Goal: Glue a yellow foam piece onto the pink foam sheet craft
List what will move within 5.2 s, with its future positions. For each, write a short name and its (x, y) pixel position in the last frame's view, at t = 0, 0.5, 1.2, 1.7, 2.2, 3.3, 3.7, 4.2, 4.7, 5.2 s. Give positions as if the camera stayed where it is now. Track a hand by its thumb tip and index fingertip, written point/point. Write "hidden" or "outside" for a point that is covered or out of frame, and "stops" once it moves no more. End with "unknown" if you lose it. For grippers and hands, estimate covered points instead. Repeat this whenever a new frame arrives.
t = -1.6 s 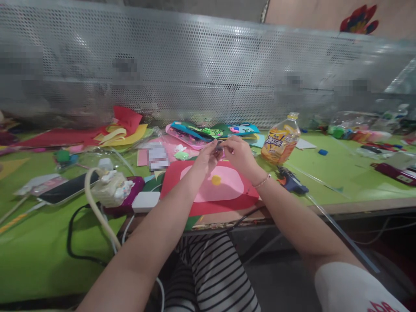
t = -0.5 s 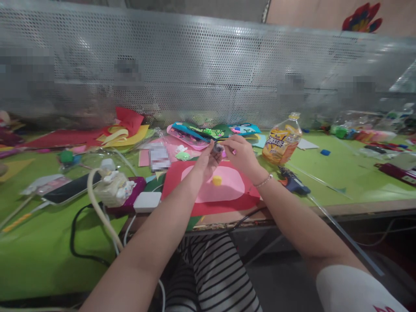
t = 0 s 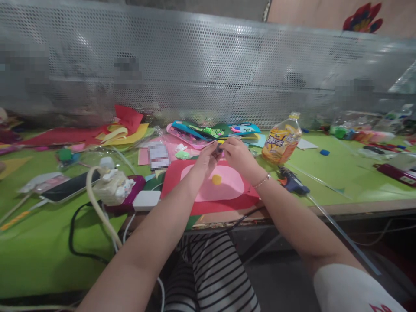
right hand: (225, 149)/(217, 153) (226, 149)/(218, 150) (228, 148)/(220, 150) (226, 151)/(218, 153) (228, 147)/(219, 147) (230, 145)/(223, 145) (227, 149)/(219, 149) (224, 152)/(216, 153) (230, 145)/(222, 146) (227, 149)/(222, 154)

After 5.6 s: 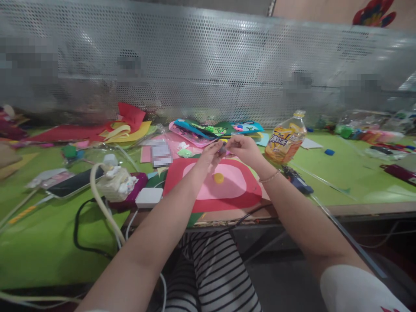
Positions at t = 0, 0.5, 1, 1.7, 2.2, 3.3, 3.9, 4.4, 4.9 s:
left hand: (223, 142)/(222, 144) (220, 139)/(220, 144) (220, 138)/(221, 143) (219, 138)/(220, 143) (218, 137)/(219, 142) (219, 137)/(222, 143) (216, 137)/(221, 142) (217, 137)/(220, 143) (220, 137)/(223, 143)

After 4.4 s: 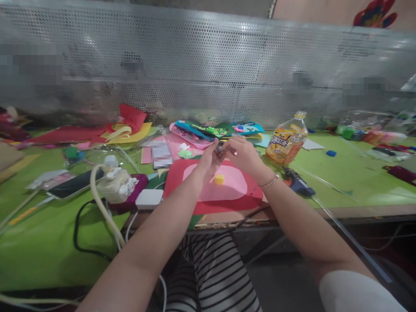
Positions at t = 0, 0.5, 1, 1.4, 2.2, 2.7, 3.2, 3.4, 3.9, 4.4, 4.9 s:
right hand: (231, 150)/(224, 153) (233, 148)/(226, 150) (233, 146)/(226, 149) (234, 146)/(226, 149) (235, 145)/(228, 147) (231, 149)/(224, 151) (234, 150)/(226, 149) (234, 150)/(226, 149) (233, 150)/(228, 149) (233, 149)/(229, 150) (237, 144)/(233, 144)

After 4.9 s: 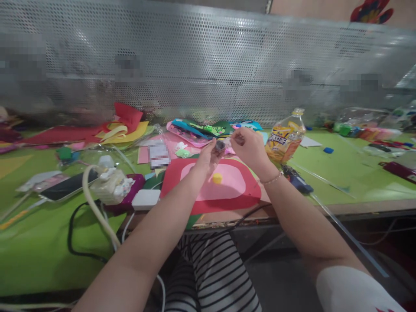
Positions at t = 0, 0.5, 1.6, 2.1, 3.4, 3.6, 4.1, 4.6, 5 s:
right hand: (234, 142)/(231, 142) (235, 146)/(229, 146) (236, 140)/(231, 140) (227, 148)/(222, 150) (229, 146)/(225, 149) (233, 139)/(229, 143) (232, 140)/(229, 144) (228, 146)/(223, 151) (227, 148)/(221, 153)

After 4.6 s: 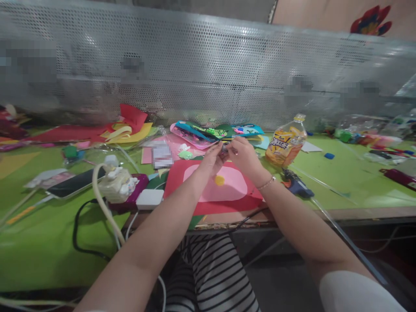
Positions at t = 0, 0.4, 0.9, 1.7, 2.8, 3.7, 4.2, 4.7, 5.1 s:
right hand: (231, 149)/(227, 153) (230, 150)/(224, 156) (235, 143)/(228, 147) (234, 150)/(228, 155) (231, 151)/(224, 155) (231, 148)/(225, 149) (232, 147)/(226, 148) (235, 144)/(232, 144) (234, 151)/(226, 147)

